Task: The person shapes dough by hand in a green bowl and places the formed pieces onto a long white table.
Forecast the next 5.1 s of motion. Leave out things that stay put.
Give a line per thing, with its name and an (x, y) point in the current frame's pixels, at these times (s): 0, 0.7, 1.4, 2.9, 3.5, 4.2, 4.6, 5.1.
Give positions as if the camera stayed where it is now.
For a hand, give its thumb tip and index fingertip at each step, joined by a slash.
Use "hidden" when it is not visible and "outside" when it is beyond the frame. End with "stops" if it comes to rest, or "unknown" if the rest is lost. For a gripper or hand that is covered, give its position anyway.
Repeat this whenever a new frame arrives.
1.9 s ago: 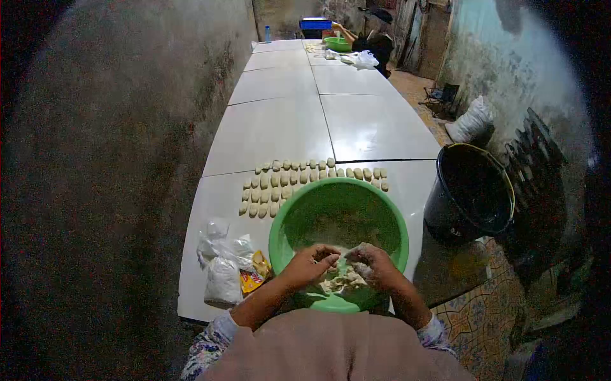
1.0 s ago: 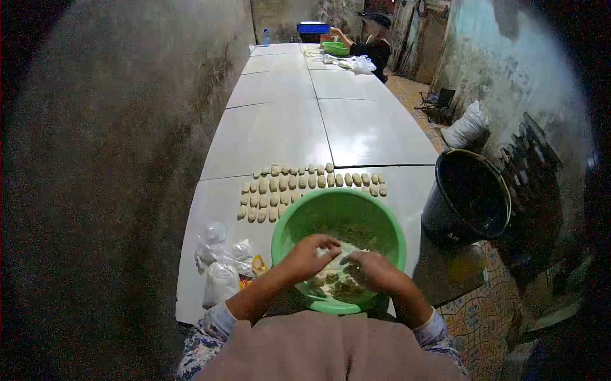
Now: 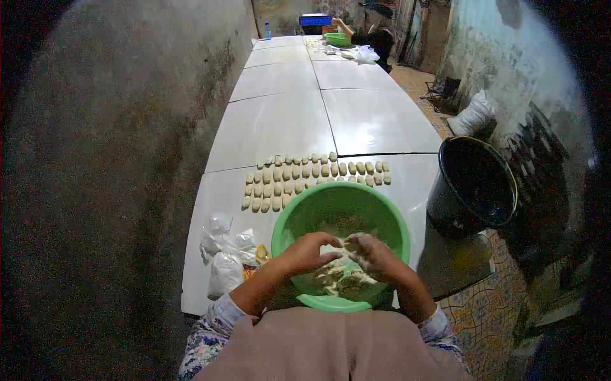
small oval dough piece: (345, 248) (344, 256) (347, 260) (342, 254) (343, 250) (344, 253) (345, 257) (340, 254)
left hand: (340, 256)/(339, 245) (342, 258)/(334, 256) (343, 263)/(340, 261) (344, 258)/(345, 255) (343, 256)/(344, 254) (344, 256)/(340, 261) (345, 258)/(341, 266) (337, 246)/(336, 258)
right hand: (354, 247)/(351, 238) (350, 258)/(352, 250) (354, 254)/(355, 248) (348, 265)/(348, 252) (349, 258)/(345, 251) (353, 252)/(350, 247) (353, 256)/(354, 251) (349, 257)/(344, 239)

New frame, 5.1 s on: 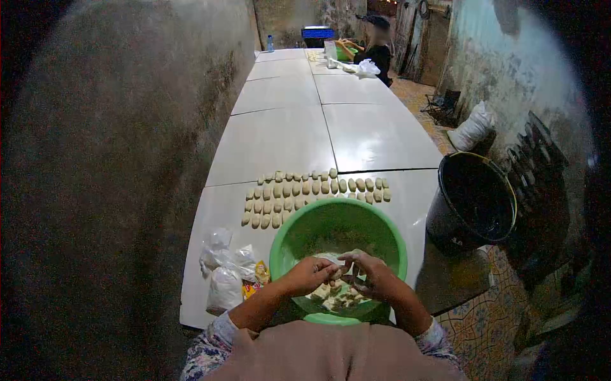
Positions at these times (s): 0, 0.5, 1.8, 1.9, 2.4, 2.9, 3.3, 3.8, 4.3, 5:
left hand: (336, 265)/(334, 275) (340, 269)/(338, 274) (340, 275)/(340, 268) (341, 274)/(340, 269) (339, 273)/(341, 263) (338, 268)/(340, 263) (340, 267)/(340, 266) (335, 262)/(338, 265) (336, 267)/(336, 256) (344, 274)/(335, 270)
right hand: (347, 275)/(343, 258) (346, 274)/(344, 263) (350, 276)/(348, 269) (349, 273)/(347, 264) (352, 261)/(350, 263) (349, 272)/(347, 261) (351, 269)/(346, 250) (339, 288)/(339, 243) (347, 268)/(344, 258) (348, 273)/(345, 267)

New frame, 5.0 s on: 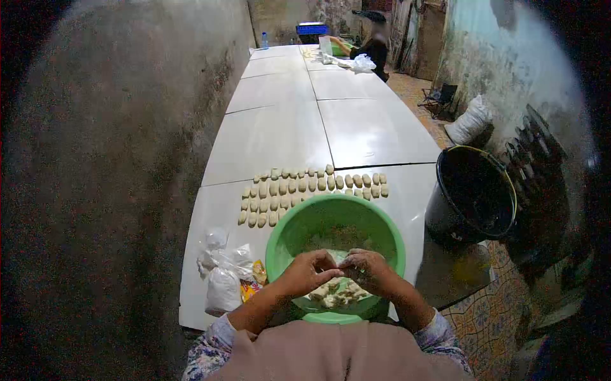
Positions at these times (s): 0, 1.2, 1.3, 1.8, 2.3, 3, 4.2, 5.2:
green plastic bowl: (335, 257) (332, 246) (332, 244) (325, 243) (329, 256) stops
small oval dough piece: (341, 268) (340, 169) stops
small oval dough piece: hidden hidden hidden hidden (322, 266) (325, 256) (338, 254) (329, 257)
left hand: (341, 273)/(332, 269) (276, 248)/(286, 236) (274, 245)/(285, 235) (289, 240)/(281, 223) (319, 268)/(320, 255) (323, 259)/(321, 245) (332, 284)/(337, 268) (326, 265)/(332, 259)
right hand: (345, 271)/(342, 265) (341, 166)/(344, 166) (341, 167)/(343, 167) (345, 158)/(347, 161) (337, 280)/(333, 274) (343, 263)/(333, 253) (333, 265)/(334, 252) (328, 258)/(333, 250)

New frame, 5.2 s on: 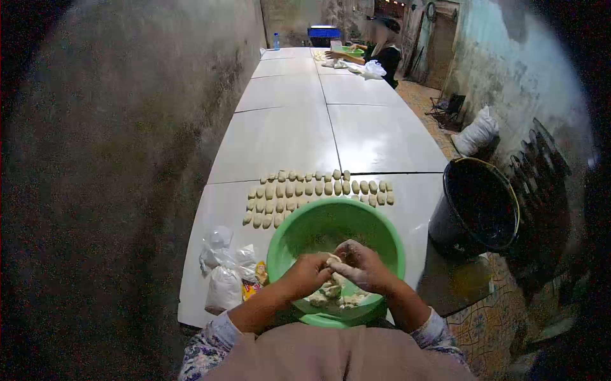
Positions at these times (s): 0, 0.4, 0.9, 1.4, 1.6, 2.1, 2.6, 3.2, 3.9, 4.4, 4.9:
small oval dough piece: (334, 261) (340, 262) (337, 263) (342, 261) (333, 263) (344, 260) (363, 246) (340, 270) (337, 277) (345, 283) (335, 282)
left hand: (330, 269)/(337, 263) (339, 268)/(339, 276) (337, 264)/(338, 271) (339, 265)/(336, 261) (335, 260)/(332, 261) (340, 263)/(342, 270) (336, 303)/(330, 300) (340, 274)/(338, 260) (342, 281)/(340, 273) (340, 295)/(333, 289) (331, 290)/(328, 282)
right hand: (334, 262)/(339, 255) (342, 258)/(339, 257) (343, 266)/(340, 256) (346, 253)/(348, 264) (338, 262)/(341, 242) (350, 270)/(343, 259) (369, 247)/(366, 239) (350, 267)/(353, 252) (348, 271)/(352, 245) (343, 292)/(339, 265) (351, 281)/(351, 264)

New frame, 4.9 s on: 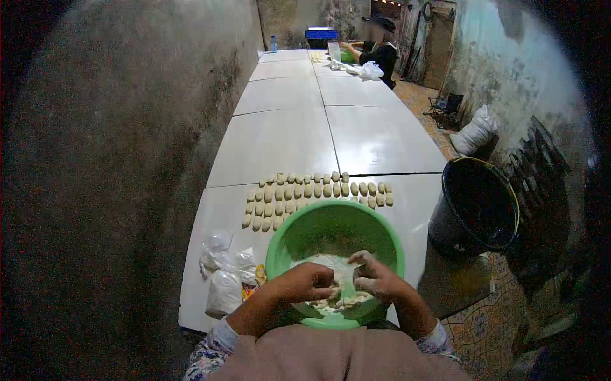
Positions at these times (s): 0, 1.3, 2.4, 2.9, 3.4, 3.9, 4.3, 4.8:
small oval dough piece: (334, 285) (353, 271) (340, 273) (343, 275) (340, 274) (343, 271) (340, 278) (336, 277)
left hand: (331, 293)/(328, 285) (326, 277)/(328, 271) (338, 273)/(337, 274) (338, 274)/(340, 276) (340, 278)/(333, 283) (339, 275)/(341, 278) (340, 277)/(339, 278) (340, 279)/(336, 278)
right hand: (351, 284)/(350, 266) (351, 271)/(352, 268) (341, 279)/(340, 265) (344, 275)/(342, 266) stops

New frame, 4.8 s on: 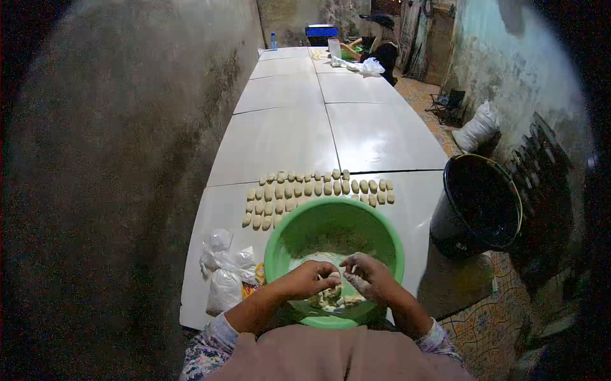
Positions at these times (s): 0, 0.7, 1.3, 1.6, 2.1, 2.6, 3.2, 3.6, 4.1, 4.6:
small oval dough piece: (335, 276) (339, 276) (343, 276) (342, 275) (341, 275) (342, 278) (345, 275) (343, 273) (339, 271) (343, 267)
left hand: (340, 278)/(336, 277) (337, 281)/(339, 279) (342, 281)/(342, 278) (340, 274)/(339, 276) (341, 280)/(337, 279) (340, 284)/(333, 283) (341, 274)/(336, 281) (338, 271)/(334, 282) (337, 272)/(336, 283) (333, 262)/(341, 267)
right hand: (347, 276)/(345, 264) (344, 280)/(340, 269) (344, 277)/(343, 270) (347, 267)/(344, 263) (346, 271)/(343, 268) (343, 275)/(345, 276) (347, 269)/(351, 278) (342, 274)/(343, 279) (344, 279)/(341, 264) (351, 264)/(350, 261)

